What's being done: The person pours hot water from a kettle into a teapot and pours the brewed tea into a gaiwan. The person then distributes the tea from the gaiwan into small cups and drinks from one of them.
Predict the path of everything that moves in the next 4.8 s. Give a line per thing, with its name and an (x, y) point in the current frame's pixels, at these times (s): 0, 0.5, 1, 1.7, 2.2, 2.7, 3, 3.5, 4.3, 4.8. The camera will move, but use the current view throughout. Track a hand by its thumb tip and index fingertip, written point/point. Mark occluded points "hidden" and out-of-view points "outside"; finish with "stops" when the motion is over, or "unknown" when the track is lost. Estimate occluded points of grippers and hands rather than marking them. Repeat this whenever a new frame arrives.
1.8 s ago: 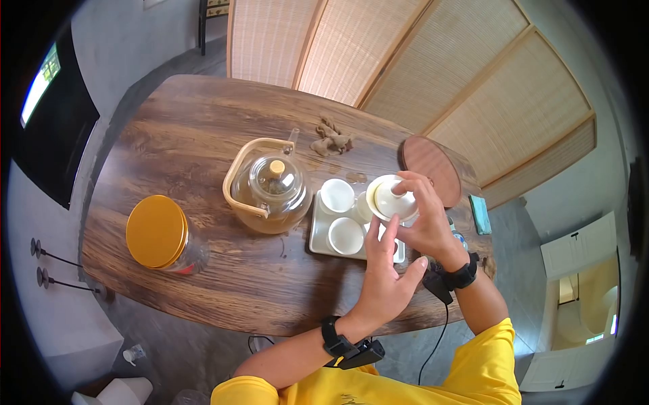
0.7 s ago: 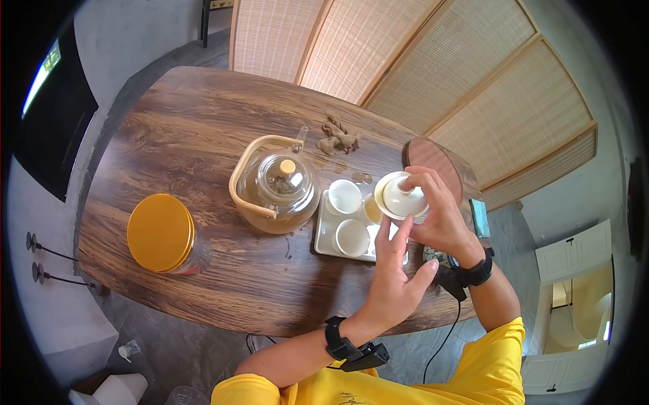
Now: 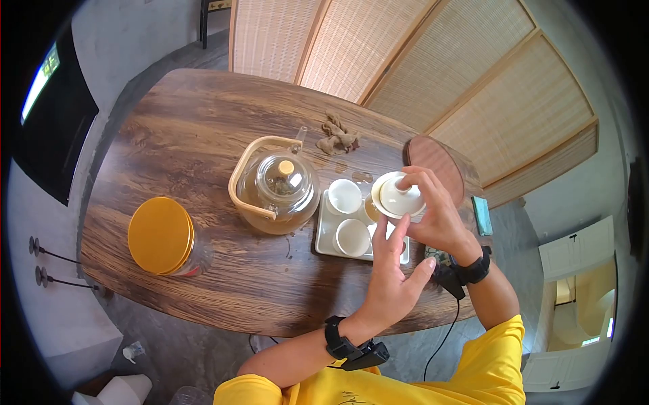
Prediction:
white lidded gaiwan: (399, 196) (390, 185) (370, 183) (368, 182) (368, 183) (367, 184) (376, 183) (387, 222) (384, 223) (374, 216)
left hand: (429, 263)/(405, 213) (420, 259)/(398, 208) (409, 252)/(377, 204) (407, 249)/(374, 202) unknown
right hand: (399, 219)/(402, 185) (385, 211)/(398, 175) (370, 210)/(374, 173) (373, 208)/(366, 173) unknown

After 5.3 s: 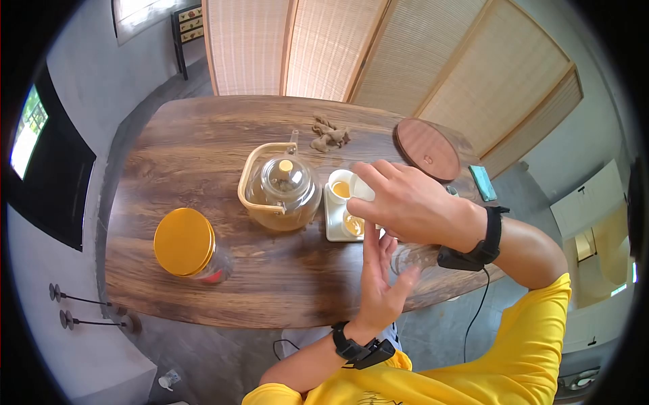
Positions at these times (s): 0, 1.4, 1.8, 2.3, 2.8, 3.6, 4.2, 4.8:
white lidded gaiwan: (365, 192) (361, 203) (365, 209) (375, 199) (402, 194) (410, 207) stops
left hand: (414, 270)/(371, 215) (408, 257)/(367, 215) (413, 262)/(373, 218) (420, 261)/(379, 215) (421, 255)/(389, 215) (407, 284)/(412, 270) stops
right hand: (379, 218)/(363, 205) (371, 222)/(362, 214) (377, 222)/(368, 215) (383, 221)/(373, 212) (399, 218)/(401, 193) (400, 225)/(414, 204) (409, 215)/(421, 200) (412, 210)/(418, 203)

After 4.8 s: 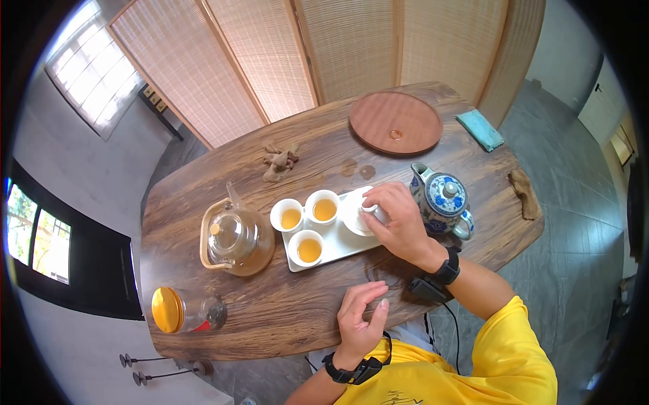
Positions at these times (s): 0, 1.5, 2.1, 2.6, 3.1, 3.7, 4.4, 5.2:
left hand: (382, 302)/(383, 289) (384, 300)/(383, 289) (384, 299)/(385, 288) (378, 299)/(380, 288) (369, 307)/(371, 300) (295, 311)/(284, 291) (311, 323)/(308, 262) (321, 397)/(326, 300)
right hand: (365, 215)/(369, 206) (521, 374)/(504, 356) (566, 338)/(562, 325) (384, 314)/(380, 293) (315, 288)/(291, 287) (291, 344)/(282, 325) (279, 367)/(305, 348) (285, 369)/(234, 338)

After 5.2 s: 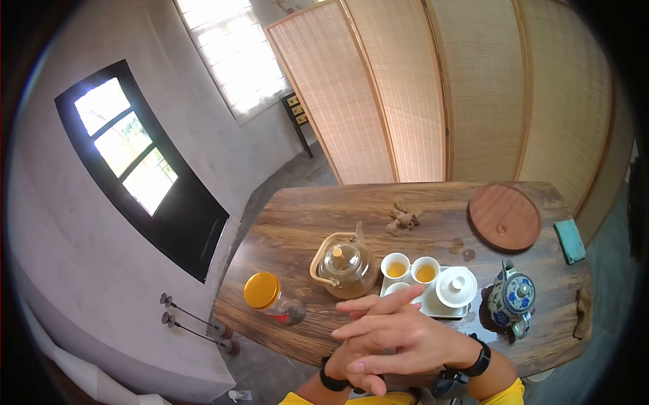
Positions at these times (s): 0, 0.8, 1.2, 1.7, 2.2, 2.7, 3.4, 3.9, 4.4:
glass teapot lid with wooden knob: (340, 257) (340, 257) (340, 257) (340, 257) (340, 257) (341, 257) (340, 254) (342, 254) (338, 272)
left hand: (368, 393)/(413, 329) (400, 376)/(394, 292) (401, 373)/(393, 292) (402, 369)/(389, 293) (393, 351)/(375, 286) (339, 256)/(329, 244) (339, 253)/(331, 247) (342, 252)/(334, 250) (327, 275)/(323, 273)
right hand: (356, 365)/(334, 331) (343, 344)/(364, 326) (343, 345)/(371, 331) (342, 344)/(381, 330) (354, 334)/(382, 324) (416, 276)/(423, 265) (391, 310)/(403, 291) (395, 310)/(401, 287) (390, 305)/(394, 277)

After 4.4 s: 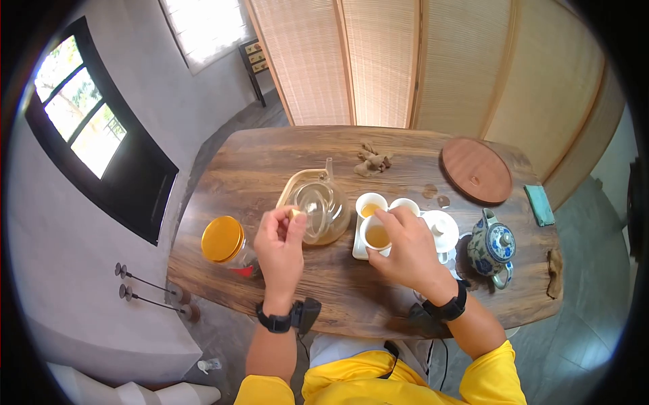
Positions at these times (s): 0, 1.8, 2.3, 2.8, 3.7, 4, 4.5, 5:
glass teapot lid with wooden knob: (311, 213) (308, 279) (308, 279) (307, 280) (313, 278) stops
small white teacup: (377, 234) (312, 188) (309, 185) (308, 168) (379, 237) stops
left hand: (302, 214)/(295, 214) (308, 280)/(309, 272) stops
right hand: (373, 249)/(378, 217) (324, 199)/(315, 172) (326, 190)/(316, 174) (310, 185)/(296, 171) (374, 250)/(378, 218) (373, 252)/(378, 224) (372, 257)/(381, 229) (407, 227)/(404, 194)

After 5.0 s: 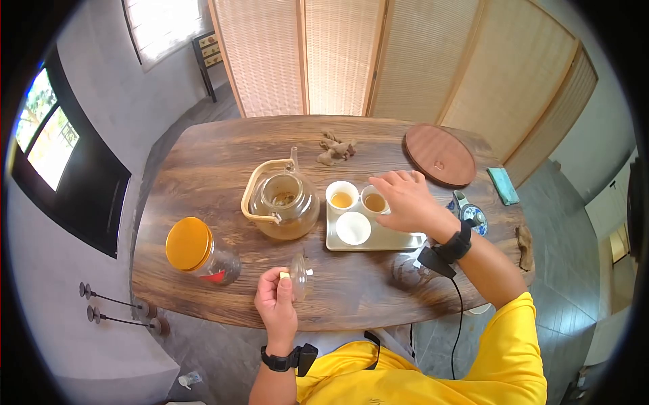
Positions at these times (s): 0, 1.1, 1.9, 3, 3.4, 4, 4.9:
small white teacup: (375, 200) (334, 166) (290, 174) (277, 177) (278, 156) (338, 155) (373, 197)
right hand: (380, 214)/(374, 180) (333, 179)/(332, 149) (291, 191)/(283, 156) (287, 173)/(272, 159) (279, 179)/(264, 168) (341, 175)/(326, 135) (375, 216)/(366, 185)

